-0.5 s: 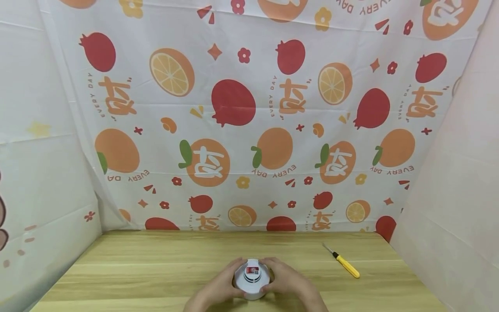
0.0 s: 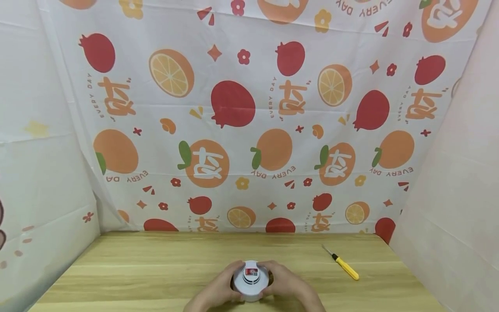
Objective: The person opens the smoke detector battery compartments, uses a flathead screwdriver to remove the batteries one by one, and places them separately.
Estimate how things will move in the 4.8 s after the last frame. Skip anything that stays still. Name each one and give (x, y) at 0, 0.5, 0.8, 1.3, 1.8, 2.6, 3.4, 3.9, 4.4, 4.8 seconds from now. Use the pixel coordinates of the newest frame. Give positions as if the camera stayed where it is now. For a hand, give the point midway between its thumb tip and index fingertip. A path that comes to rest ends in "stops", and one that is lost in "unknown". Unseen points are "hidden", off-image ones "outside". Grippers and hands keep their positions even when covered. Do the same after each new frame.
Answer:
white round smoke detector: (251, 281) (250, 274) (250, 265) (252, 259) (253, 260) (254, 267) (254, 274) stops
left hand: (233, 282) (232, 273) (231, 264) (231, 261) (228, 259) (228, 266) (230, 275) (225, 268) (221, 267) (227, 269)
right hand: (244, 282) (246, 271) (248, 266) (251, 255) (252, 253) (253, 263) (254, 274) (252, 274) (258, 267) (257, 268)

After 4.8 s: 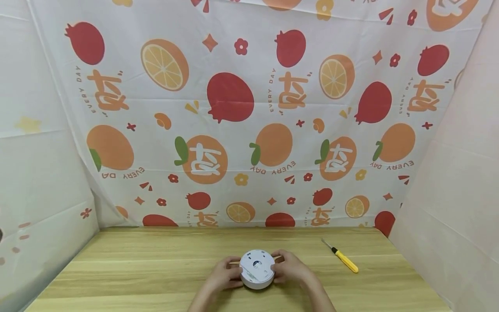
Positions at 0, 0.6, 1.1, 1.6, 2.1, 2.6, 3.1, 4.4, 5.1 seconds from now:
left hand: (227, 267) (230, 273) (232, 274) (229, 270) (231, 268) (233, 271) (235, 273) stops

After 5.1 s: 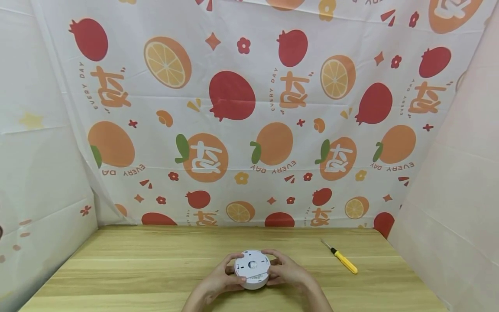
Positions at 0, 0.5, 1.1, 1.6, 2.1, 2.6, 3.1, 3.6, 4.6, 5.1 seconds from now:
white mounting plate cover: (253, 264) (252, 265) (252, 265) (252, 266) (252, 266) (252, 265) (258, 257) (265, 251) (286, 245) (295, 246)
right hand: (251, 263) (254, 263) (249, 260) (244, 269) (244, 269) (245, 267) (250, 263) (258, 255) (279, 250) (288, 251)

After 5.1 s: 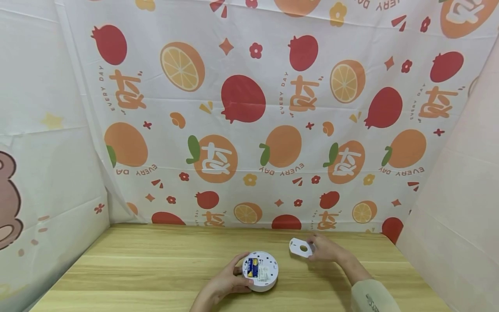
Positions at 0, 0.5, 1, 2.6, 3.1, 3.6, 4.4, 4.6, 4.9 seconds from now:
yellow-handled flathead screwdriver: hidden hidden hidden hidden (346, 261) (342, 257) (330, 251) (327, 251) (320, 252)

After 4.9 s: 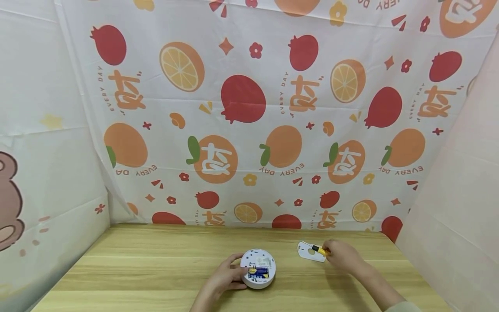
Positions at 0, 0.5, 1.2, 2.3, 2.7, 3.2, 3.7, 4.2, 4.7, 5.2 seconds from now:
yellow-handled flathead screwdriver: (323, 251) (315, 253) (307, 256) (298, 262) (295, 263) (290, 261) (278, 263) (285, 262) (295, 267) (296, 269)
right hand: (313, 256) (306, 257) (299, 261) (289, 266) (286, 265) (284, 262) (274, 258) (280, 261) (288, 269) (286, 273)

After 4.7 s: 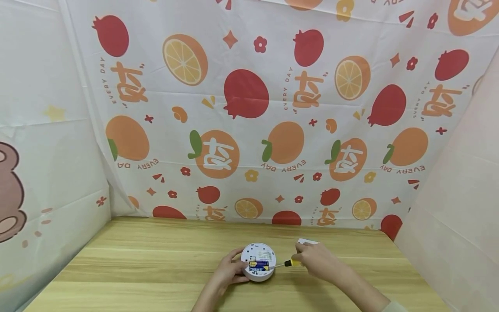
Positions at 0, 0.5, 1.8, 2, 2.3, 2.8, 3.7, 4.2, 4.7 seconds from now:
yellow-handled flathead screwdriver: (294, 263) (295, 264) (301, 259) (301, 259) (300, 259) (300, 259) (297, 256) (295, 256) (291, 253)
right hand: (287, 264) (286, 268) (290, 264) (290, 263) (290, 263) (290, 262) (286, 261) (286, 258) (285, 254)

